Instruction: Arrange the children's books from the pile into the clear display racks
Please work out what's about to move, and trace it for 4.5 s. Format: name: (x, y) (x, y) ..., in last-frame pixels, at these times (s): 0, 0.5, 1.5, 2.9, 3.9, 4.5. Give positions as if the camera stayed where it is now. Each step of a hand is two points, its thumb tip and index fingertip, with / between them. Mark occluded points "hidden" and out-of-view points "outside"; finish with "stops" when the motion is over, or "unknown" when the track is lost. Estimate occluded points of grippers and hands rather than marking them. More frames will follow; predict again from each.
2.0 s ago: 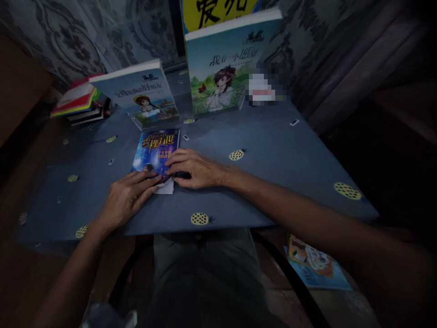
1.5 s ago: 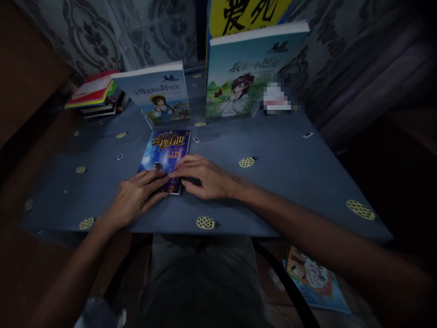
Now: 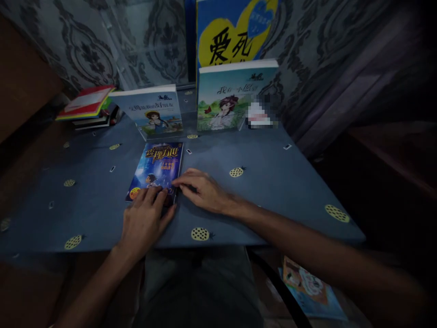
left hand: (172, 201)/(168, 191) (171, 201)/(169, 193) (170, 201)/(170, 195) (183, 192)/(181, 181) (179, 192)/(181, 182) (156, 164)/(160, 154)
right hand: (180, 185)/(169, 187) (186, 196)/(168, 193) (186, 203)/(164, 195) (197, 176)/(185, 172) (190, 194)/(182, 197) (184, 197)/(182, 199)

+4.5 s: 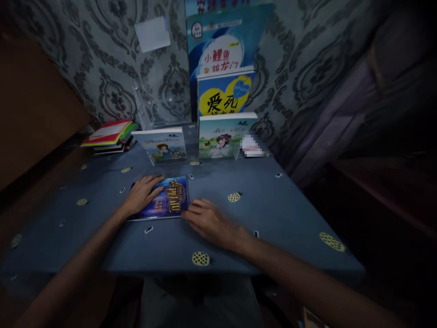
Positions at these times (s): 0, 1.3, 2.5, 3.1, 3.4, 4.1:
dark blue book with gold title: (159, 198) (178, 208) (204, 181) (218, 156) (219, 152) (227, 135)
left hand: (162, 187)/(165, 178) (167, 179)/(168, 186) (190, 187)/(185, 187) (201, 165)/(199, 162) (204, 161)/(202, 161) (212, 145)/(208, 149)
right hand: (185, 219)/(183, 221) (194, 196)/(201, 180) (225, 185)/(222, 186) (235, 160)/(235, 164) (234, 155)/(234, 157) (244, 136)/(239, 136)

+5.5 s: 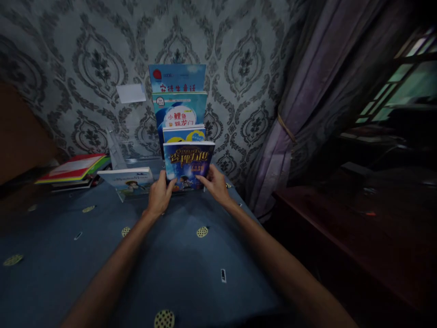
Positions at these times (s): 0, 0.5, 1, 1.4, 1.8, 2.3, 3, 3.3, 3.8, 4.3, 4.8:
left hand: (174, 178)/(170, 179) (174, 170)/(171, 172) (175, 170)/(173, 174) (174, 173)/(172, 175) (174, 175)/(169, 173) (172, 176)/(167, 174) (171, 177)/(170, 179) (170, 177)/(171, 179) (170, 177)/(170, 179) (170, 178)/(170, 178) (173, 192)/(168, 175)

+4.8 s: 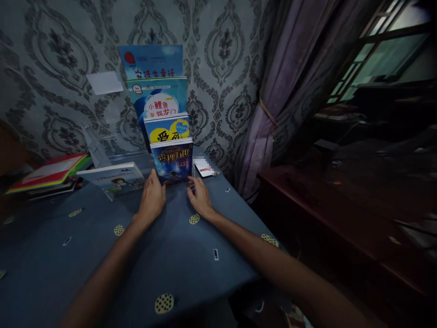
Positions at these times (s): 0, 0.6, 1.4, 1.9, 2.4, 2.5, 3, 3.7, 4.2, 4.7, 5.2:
light blue book with straw-hat girl: (116, 180) (116, 180) (116, 180) (116, 180) (117, 179) (117, 179) (121, 178) (119, 179) (121, 175) stops
left hand: (163, 185)/(156, 169) (167, 211)/(172, 206) (166, 212)/(171, 207) (150, 201)/(155, 199) (119, 185)/(123, 198) (114, 184)/(117, 198) (103, 183)/(93, 182) (102, 183)/(104, 181) (99, 177)/(103, 177) (99, 172)/(102, 172) (99, 171)/(100, 172)
right hand: (189, 189)/(184, 178) (185, 193)/(179, 193) (183, 194)/(179, 195) (184, 194)/(179, 195) (184, 194)/(178, 196) (184, 194)/(178, 196) (184, 194)/(179, 196) (170, 197)/(163, 195) (138, 173)/(135, 164) (138, 166)/(136, 165) (138, 166)/(135, 166)

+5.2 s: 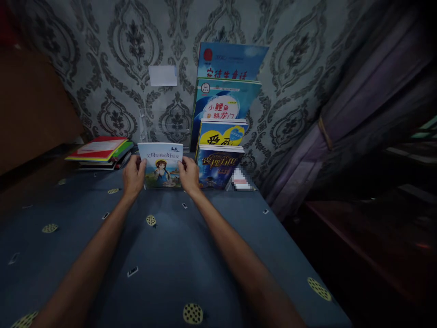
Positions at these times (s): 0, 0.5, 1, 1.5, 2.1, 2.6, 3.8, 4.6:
left hand: (145, 160)/(144, 161) (143, 160)/(144, 162) (141, 160)/(136, 156) (139, 159)/(134, 153) (200, 193)/(205, 187) (211, 178)/(205, 157) (185, 177)/(187, 166) (158, 153)/(158, 148)
right hand: (179, 162)/(175, 161) (178, 162)/(176, 159) (178, 159)/(180, 146) (184, 167)/(185, 151) (242, 190)/(239, 182) (236, 180)/(236, 163) (233, 191)/(226, 188) (203, 205)/(195, 207)

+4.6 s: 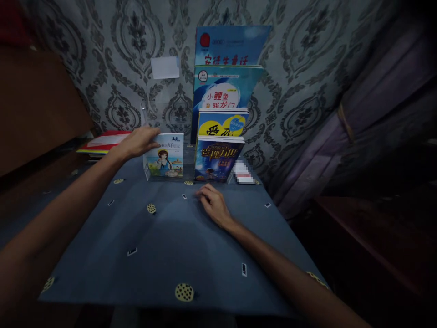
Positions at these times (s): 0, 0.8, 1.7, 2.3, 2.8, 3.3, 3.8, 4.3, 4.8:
light blue book with straw-hat girl: (164, 157) (167, 157) (173, 157) (165, 160) (164, 160) (164, 161) (167, 157) (166, 158) (163, 164)
left hand: (158, 145)/(159, 140) (164, 138)/(161, 140) (169, 139)/(166, 142) (160, 141)/(154, 146) (148, 139)/(147, 132) (144, 154)/(147, 157) (148, 150)/(148, 147) (147, 155)/(146, 148) (138, 161)/(137, 158)
right hand: (202, 196)/(194, 197) (174, 182)/(170, 171) (176, 186)/(169, 176) (177, 184)/(171, 174) (176, 178)/(174, 167) (177, 179)/(174, 168) (177, 172)/(175, 162) (177, 173)/(174, 164) (179, 175)/(173, 172)

